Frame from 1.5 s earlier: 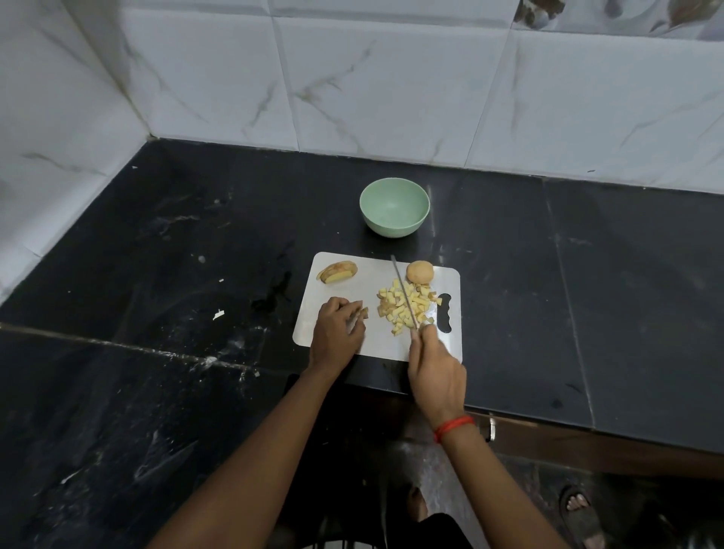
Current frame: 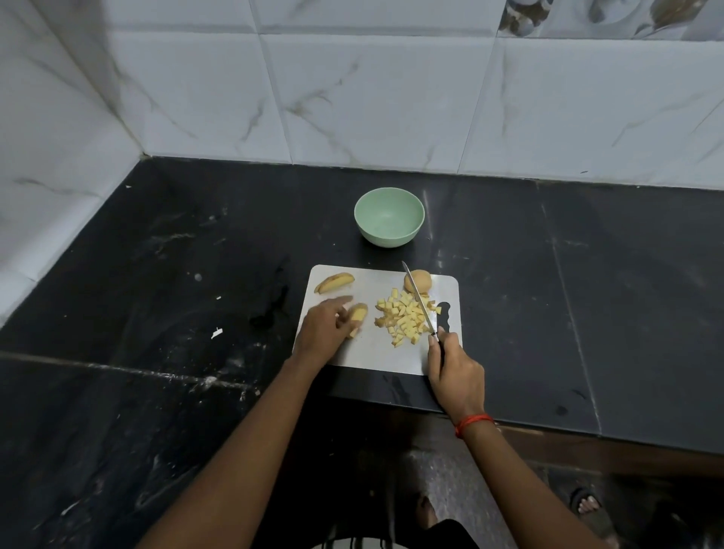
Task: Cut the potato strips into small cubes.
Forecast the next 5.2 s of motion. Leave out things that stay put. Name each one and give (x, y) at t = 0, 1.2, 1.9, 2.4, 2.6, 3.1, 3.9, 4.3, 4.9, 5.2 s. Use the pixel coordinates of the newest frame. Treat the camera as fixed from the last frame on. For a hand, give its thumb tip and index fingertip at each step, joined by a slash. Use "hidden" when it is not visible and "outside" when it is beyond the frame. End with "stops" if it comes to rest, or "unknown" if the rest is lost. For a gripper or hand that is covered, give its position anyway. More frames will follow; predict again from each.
kitchen knife: (427, 316) (408, 318) (379, 326) (376, 326) (392, 369) (377, 325) (374, 332) (396, 362) (431, 317) (433, 317)
potato slice: (356, 318) (369, 320) (368, 318) (367, 318) (369, 317) (368, 318) (369, 318) (369, 318) (371, 311) hidden
left hand: (357, 320)/(353, 299) (363, 333)/(366, 323) (367, 328)/(367, 325) (367, 326)/(365, 329) (366, 327)/(364, 328) (363, 328)/(363, 325) (365, 325)/(361, 332) (360, 330)/(361, 311) (372, 321)/(371, 296) (372, 303)/(365, 293)
right hand: (436, 340)/(438, 345) (415, 339)/(419, 350) (386, 344)/(387, 332) (391, 351)/(382, 334) (410, 412)/(404, 398) (382, 341)/(386, 330) (391, 359)/(383, 343) (405, 388)/(412, 399) (439, 343)/(440, 348) (440, 343)/(441, 348)

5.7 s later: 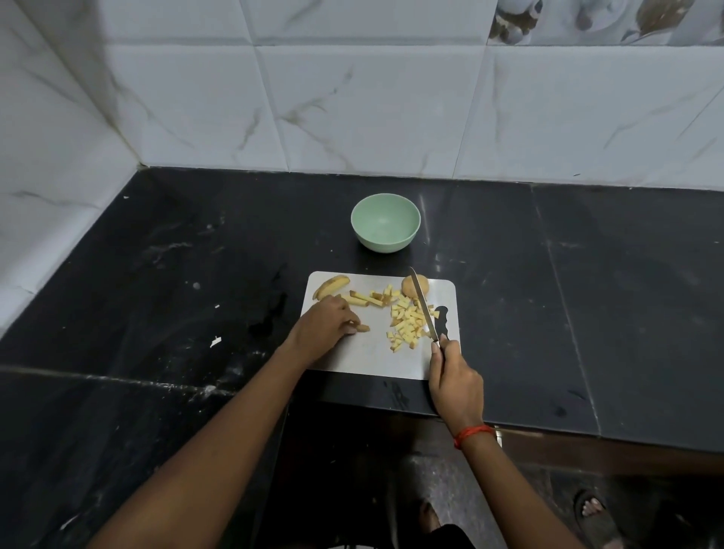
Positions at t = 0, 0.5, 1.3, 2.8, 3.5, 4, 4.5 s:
kitchen knife: (430, 321) (389, 355) (387, 361) (387, 357) (390, 369) (382, 360) (382, 364)
left hand: (354, 328)/(357, 322) (368, 335)/(365, 333) (366, 338)/(365, 334) (365, 336)/(362, 335) stops
right hand: (437, 348)/(438, 353) (398, 377)/(403, 384) (395, 383)/(400, 388) (397, 382)/(401, 387) (397, 391)/(403, 395) (388, 380)/(395, 388) (390, 387)/(392, 385)

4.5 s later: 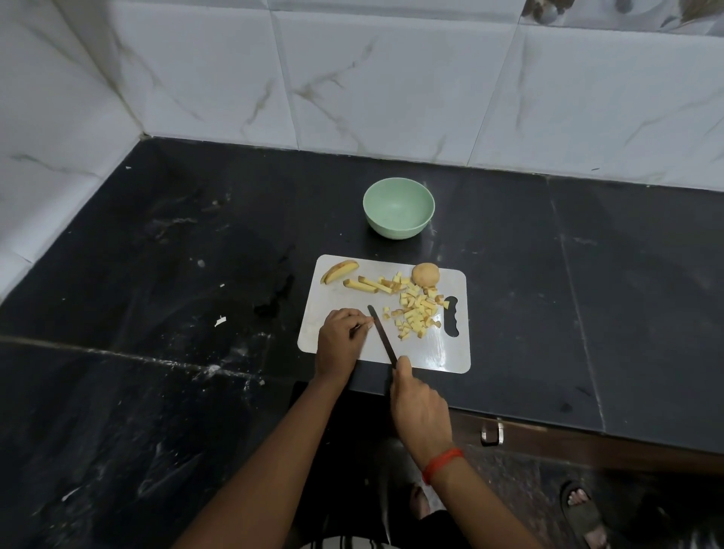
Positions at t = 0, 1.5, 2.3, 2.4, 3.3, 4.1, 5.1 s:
kitchen knife: (390, 352) (393, 337) (390, 342) (384, 337) (382, 338) (383, 346) (382, 337)
potato strip: (360, 285) (362, 320) (359, 320) (358, 320) (359, 319) stops
right hand: (398, 375)/(400, 374) (402, 358)/(408, 368) (397, 364)/(402, 372) (394, 359)/(396, 361) (391, 359)/(394, 359) (393, 372)/(392, 367) (390, 356)/(393, 356)

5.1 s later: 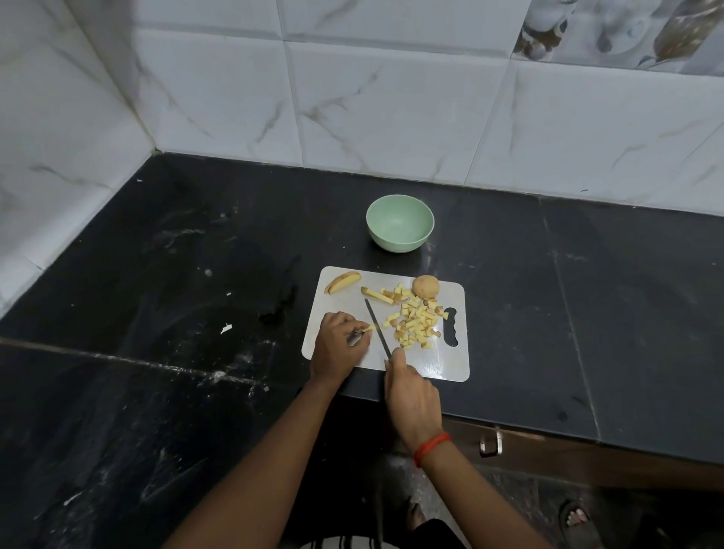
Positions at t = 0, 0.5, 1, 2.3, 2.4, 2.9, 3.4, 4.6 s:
kitchen knife: (385, 345) (398, 364) (380, 345) (418, 324) (407, 328) (384, 338) (390, 349) (383, 340)
potato strip: (378, 295) (378, 295) (378, 295) (363, 319) (365, 319) (359, 323) stops
left hand: (368, 334)/(366, 328) (369, 332)/(366, 324) (365, 329)/(363, 328) (358, 318)/(358, 316) (361, 320)/(361, 319) (362, 321)/(361, 318) stops
right hand: (392, 363)/(395, 364) (401, 389)/(407, 393) (384, 361)/(390, 359) (424, 345)/(429, 356) (416, 348)/(421, 360) (391, 355)/(397, 360) (394, 368)/(401, 375) (387, 356)/(393, 357)

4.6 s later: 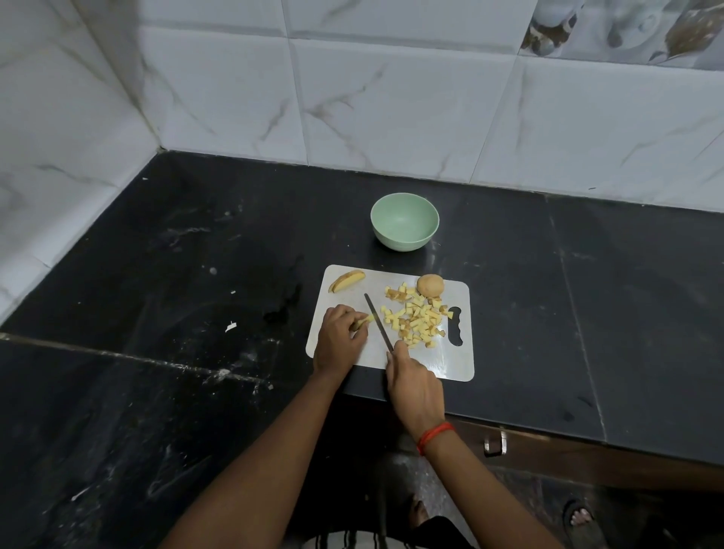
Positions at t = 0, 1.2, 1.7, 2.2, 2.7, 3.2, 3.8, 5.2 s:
kitchen knife: (387, 338) (393, 351) (380, 340) (383, 344) (385, 361) (437, 312) stops
potato slice: (347, 281) (347, 281) (347, 281) (347, 281) (347, 281) (347, 281) (347, 281) (370, 314)
left hand: (364, 325)/(364, 318) (362, 327)/(363, 320) (365, 322)/(364, 319) (362, 326)/(362, 325) (362, 323)/(360, 327) (364, 311)/(368, 302) (397, 305)/(403, 301) (365, 322)/(361, 315)
right hand: (391, 355)/(397, 356) (395, 372)/(400, 376) (385, 357)/(390, 359) (388, 362)/(395, 371) (389, 376)/(396, 379) (442, 337)/(447, 347) stops

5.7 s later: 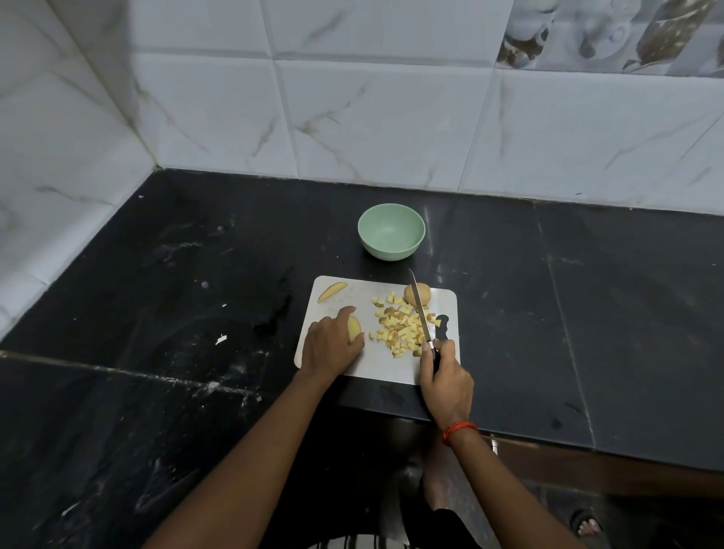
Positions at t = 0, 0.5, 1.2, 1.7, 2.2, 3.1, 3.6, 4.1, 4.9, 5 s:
kitchen knife: (424, 324) (426, 324) (363, 337) (358, 329) (360, 336) (375, 360) (362, 345) (361, 338) (383, 374) (392, 347)
left hand: (362, 332)/(351, 308) (352, 340)/(351, 331) (355, 337)/(352, 330) (354, 336)/(352, 333) (352, 337)/(353, 336) (348, 339)/(347, 329) (350, 340)/(351, 333) (351, 337)/(350, 334) (339, 334)/(338, 319) (342, 336)/(343, 318)
right hand: (429, 347)/(434, 354) (431, 348)/(436, 352) (366, 353)/(370, 346) (364, 349)/(363, 341) (368, 359)/(364, 339) (384, 387)/(384, 387) (376, 371)/(371, 355) (373, 358)/(368, 340) (392, 396)/(399, 405) (400, 366)/(406, 375)

